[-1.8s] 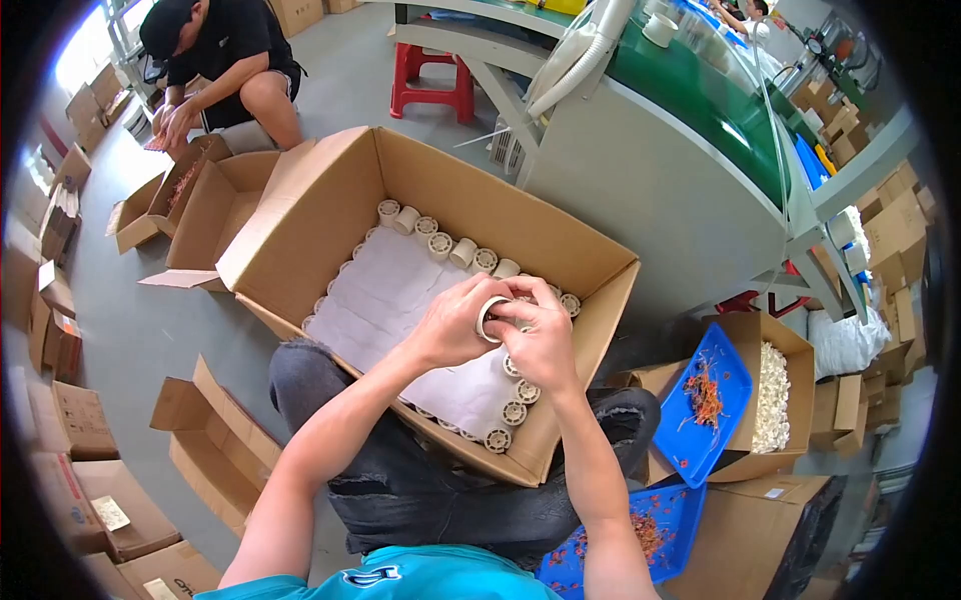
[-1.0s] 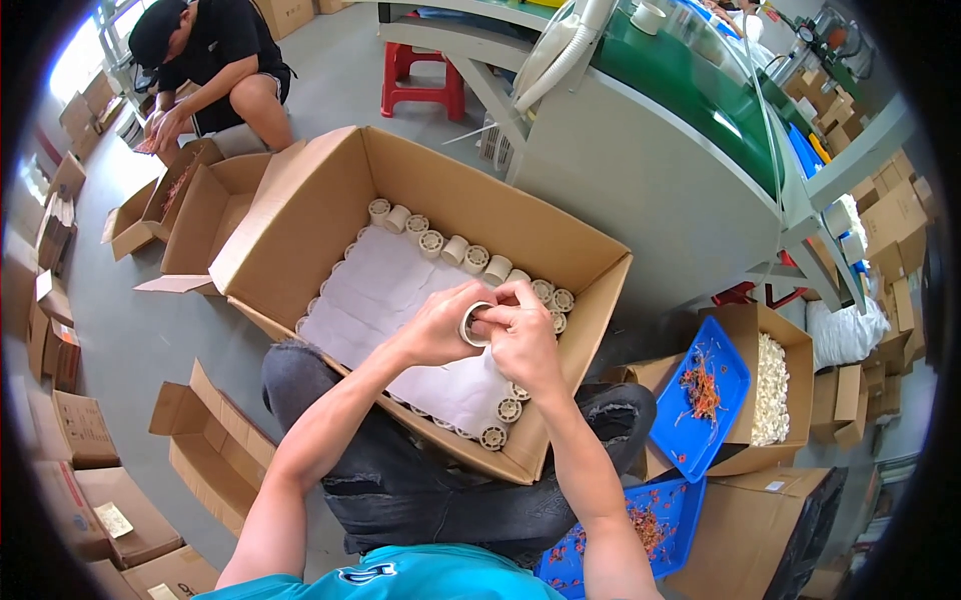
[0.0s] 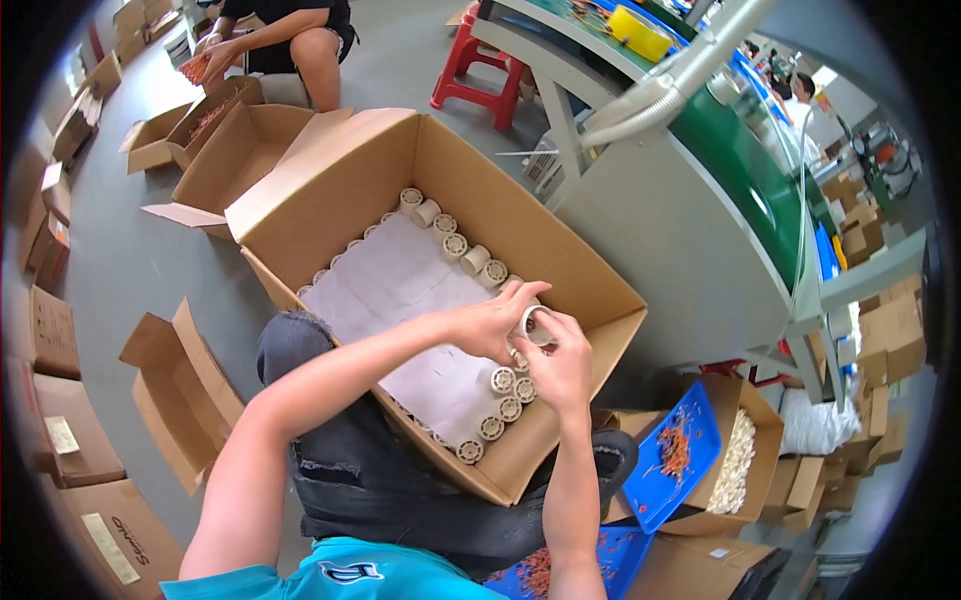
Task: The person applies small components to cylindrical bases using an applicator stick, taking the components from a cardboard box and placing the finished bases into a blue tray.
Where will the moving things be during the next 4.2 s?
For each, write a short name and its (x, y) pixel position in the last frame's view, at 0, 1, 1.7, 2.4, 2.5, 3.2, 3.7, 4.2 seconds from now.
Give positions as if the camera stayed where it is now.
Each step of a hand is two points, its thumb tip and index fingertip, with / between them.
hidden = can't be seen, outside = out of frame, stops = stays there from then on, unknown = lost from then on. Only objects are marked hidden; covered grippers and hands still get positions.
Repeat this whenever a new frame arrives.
white cylindrical base: (533, 322) (713, 95) stops
white cylindrical base: (453, 246) hidden (516, 325) (528, 340) (528, 337) (487, 307) (488, 281) (493, 288)
small component with orange wires: hidden hidden hidden hidden hidden (549, 299) (552, 301) (531, 304)
left hand: (515, 354)/(537, 289) (429, 266)/(428, 257) (528, 343)/(535, 324) (548, 369)/(543, 351) (546, 373)/(549, 348) (492, 354)/(500, 315) (508, 300)/(508, 261) (512, 313)/(515, 270)
right hand: (517, 342)/(533, 312) (718, 201)/(765, 190) (654, 433)/(658, 427) (738, 438)/(744, 430) (726, 405)/(731, 392) (552, 307)/(551, 290) (569, 323)/(582, 306) (544, 319)/(552, 304)

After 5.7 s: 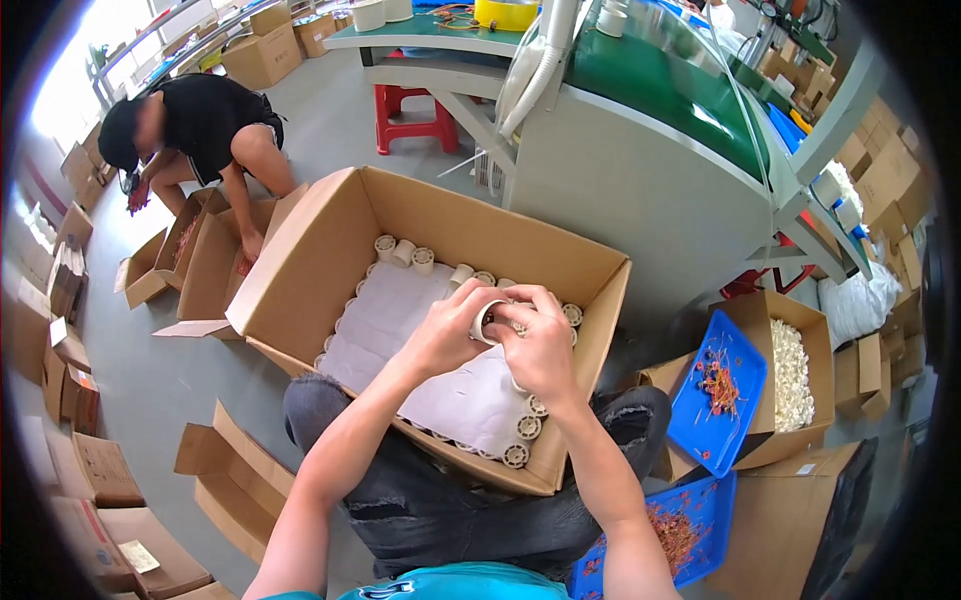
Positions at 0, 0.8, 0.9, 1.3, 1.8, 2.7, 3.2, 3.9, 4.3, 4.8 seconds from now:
white cylindrical base: (490, 319) (484, 329) (483, 330) (488, 327) (541, 285) (588, 102) (602, 26) stops
white cylindrical base: (386, 246) (386, 246) (386, 246) (386, 246) (386, 246) (385, 256) (417, 250) (501, 322) (508, 325) (508, 335)
left hand: (493, 337)/(504, 297) (490, 346)/(496, 310) (489, 346)/(495, 311) (496, 352)/(500, 302) (445, 272)/(434, 238) (390, 259)/(388, 255) (421, 267)/(413, 237) (539, 331)/(524, 311) (544, 336)/(531, 314) (549, 345)/(542, 333)
right hand: (498, 326)/(492, 310) (487, 332)/(481, 324) (485, 332)/(481, 325) (500, 331)/(493, 319) (544, 298)/(554, 278) (597, 46)/(624, 23) (665, 224)/(679, 189) (720, 377)/(722, 372) (734, 386)/(743, 374) (776, 362)/(785, 352)

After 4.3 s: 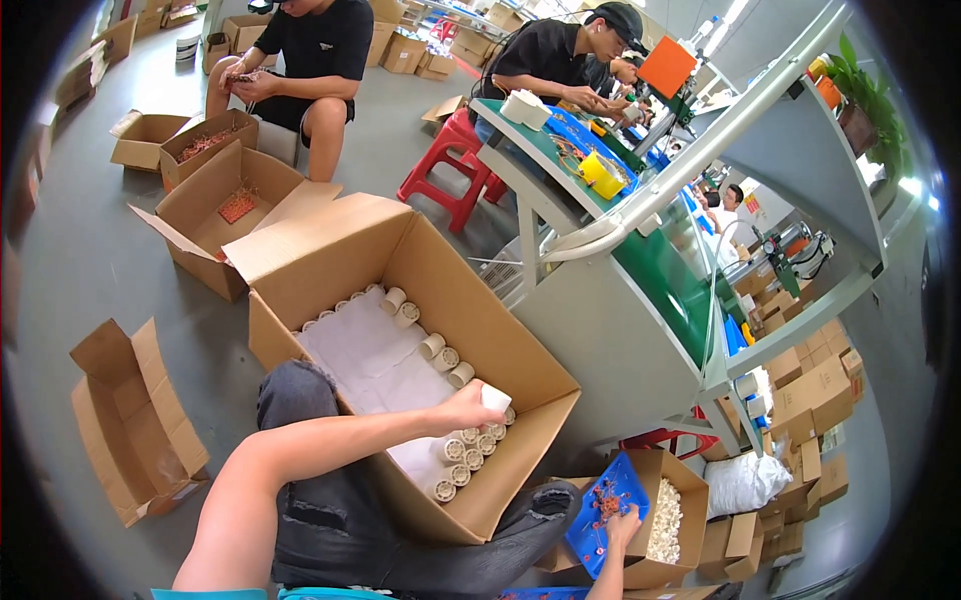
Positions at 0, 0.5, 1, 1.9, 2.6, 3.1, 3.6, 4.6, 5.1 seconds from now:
white cylindrical base: (493, 400) (498, 407) (483, 366) (474, 357) (473, 352) (484, 371) (482, 390) stops
small component with orange wires: hidden hidden (500, 370) (537, 366) (498, 386) hidden hidden hidden hidden
left hand: (508, 420)/(497, 400) (516, 427)/(505, 417) (484, 375)/(497, 363) (467, 372)/(477, 340) (476, 366)/(478, 334) (473, 378)/(488, 350) (475, 399)/(493, 372) (476, 399)/(492, 375) (478, 406)/(491, 367)
right hand: (619, 513)/(628, 505) (662, 500)/(671, 494) (495, 374)/(497, 361) (546, 380)/(552, 367) (499, 394)/(510, 384) (490, 392)/(499, 379) (475, 395)/(481, 382) stops

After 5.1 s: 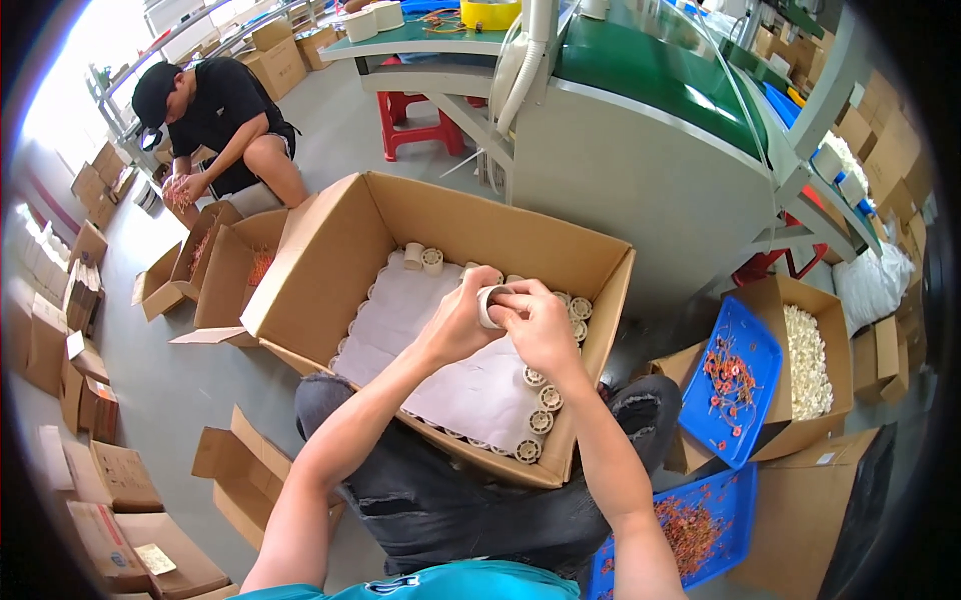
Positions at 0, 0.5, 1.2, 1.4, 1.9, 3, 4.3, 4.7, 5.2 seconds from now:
white cylindrical base: (493, 306) (628, 175) (614, 87) (609, 63) (596, 19) stops
white cylindrical base: (413, 255) (403, 261) (396, 266) (395, 255) (530, 324) (480, 311) hidden (476, 289) (485, 319)
small component with orange wires: hidden hidden hidden hidden (731, 427) (551, 302) (489, 289) (492, 301) hidden
left hand: (508, 327)/(495, 279) (436, 276)/(427, 242) (399, 281)/(392, 254) (396, 267)/(398, 238) (521, 319)/(523, 309) (499, 327)/(511, 300) unknown
right hand: (496, 316)/(493, 299) (644, 182)/(657, 163) (629, 57)/(653, 18) (725, 310)/(732, 297) (737, 430)/(740, 429) (571, 304)/(567, 290) (513, 306)/(507, 286) (500, 314)/(492, 293) (492, 325)/(487, 308)

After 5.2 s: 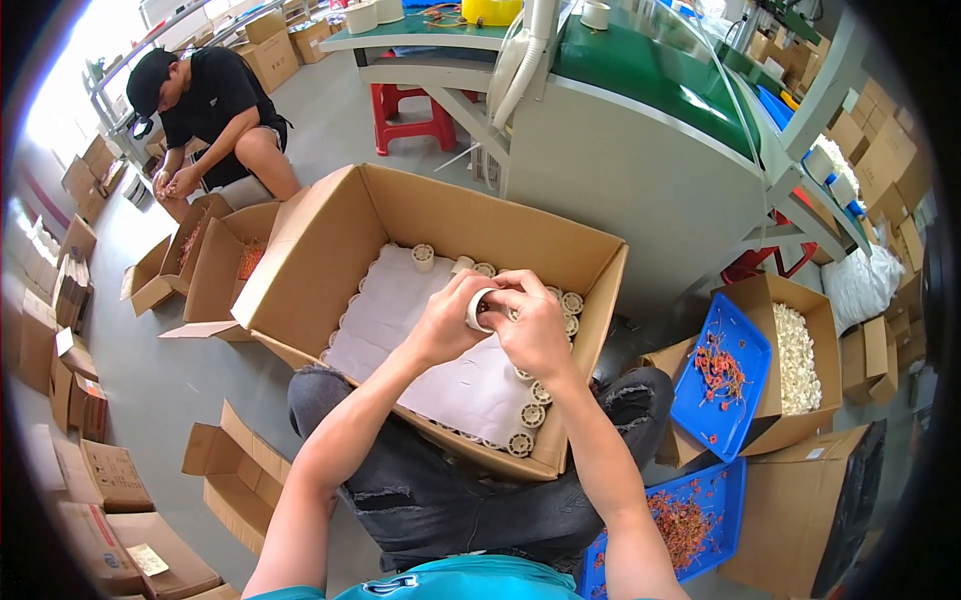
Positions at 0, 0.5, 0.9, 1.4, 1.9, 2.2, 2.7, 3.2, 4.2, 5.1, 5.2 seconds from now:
white cylindrical base: (482, 309) (479, 313) (477, 320) (521, 290) (595, 30) (591, 28) stops
white cylindrical base: (423, 256) (423, 256) (423, 256) (423, 256) (419, 244) (417, 237) (413, 224) (518, 319) (467, 269) (449, 253) (450, 253)
small component with orange wires: hidden hidden hidden hidden hidden hidden hidden (727, 394) (509, 281) (497, 268) (490, 270)
left hand: (496, 324)/(496, 286) (494, 329)/(494, 291) (488, 339)/(491, 303) (489, 335)/(500, 263) (432, 284)/(434, 249) (425, 281)/(427, 264) (412, 239)/(404, 216) (546, 343)/(532, 317) (493, 288)/(485, 268) (469, 268)/(452, 226) (467, 268)/(452, 226)
right hand: (489, 316)/(483, 299) (482, 316)/(479, 305) (482, 320)/(476, 312) (522, 304)/(533, 284) (617, 24)/(647, 22) (588, 37)/(623, 11) (739, 337)/(750, 322) (727, 401)/(734, 401) (508, 281)/(500, 261) (527, 287)/(525, 262) (520, 291)/(516, 268)

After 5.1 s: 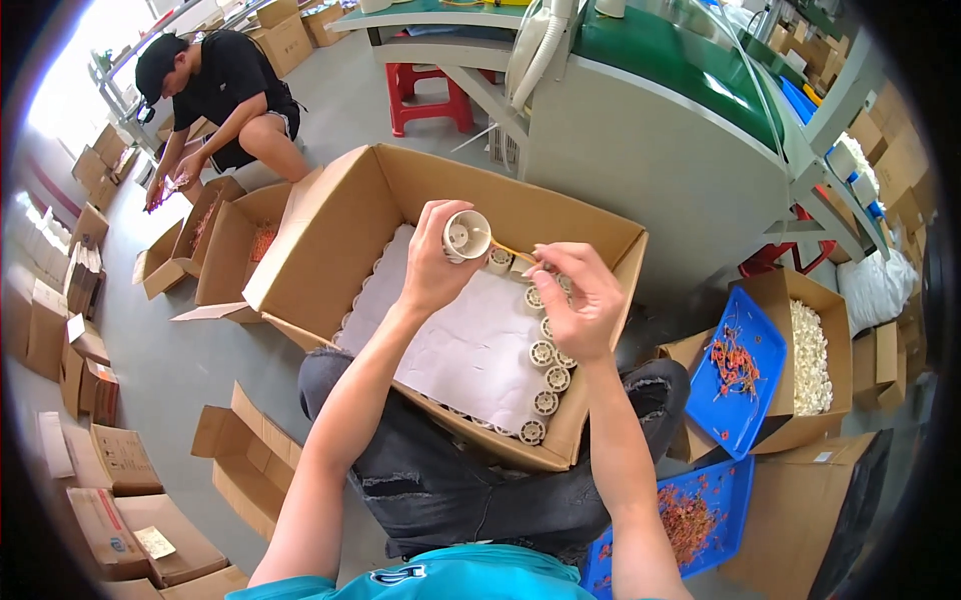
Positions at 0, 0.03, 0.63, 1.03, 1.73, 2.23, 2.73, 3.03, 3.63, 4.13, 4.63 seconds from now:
white cylindrical base: (466, 235) (466, 236) (485, 256) (493, 264) (508, 285) (505, 291) (506, 290) (512, 295) (527, 267) (676, 11) outside
left hand: (485, 251)/(469, 207) (484, 251)/(469, 208) (493, 267)/(488, 227) (503, 275)/(500, 236) (518, 299)/(519, 260) (519, 303)/(519, 264) (520, 302)/(518, 264) (517, 307)/(522, 270) (531, 299)/(505, 225) (437, 370)/(357, 242) (431, 244)/(383, 182)
right hand: (546, 272)/(544, 246) (538, 276)/(535, 252) (516, 279)/(516, 255) (514, 284)/(511, 265) (508, 293)/(505, 277) (506, 295)/(503, 277) (510, 291)/(504, 275) (516, 295)/(509, 280) (522, 286)/(533, 247) (653, 8)/outside outside

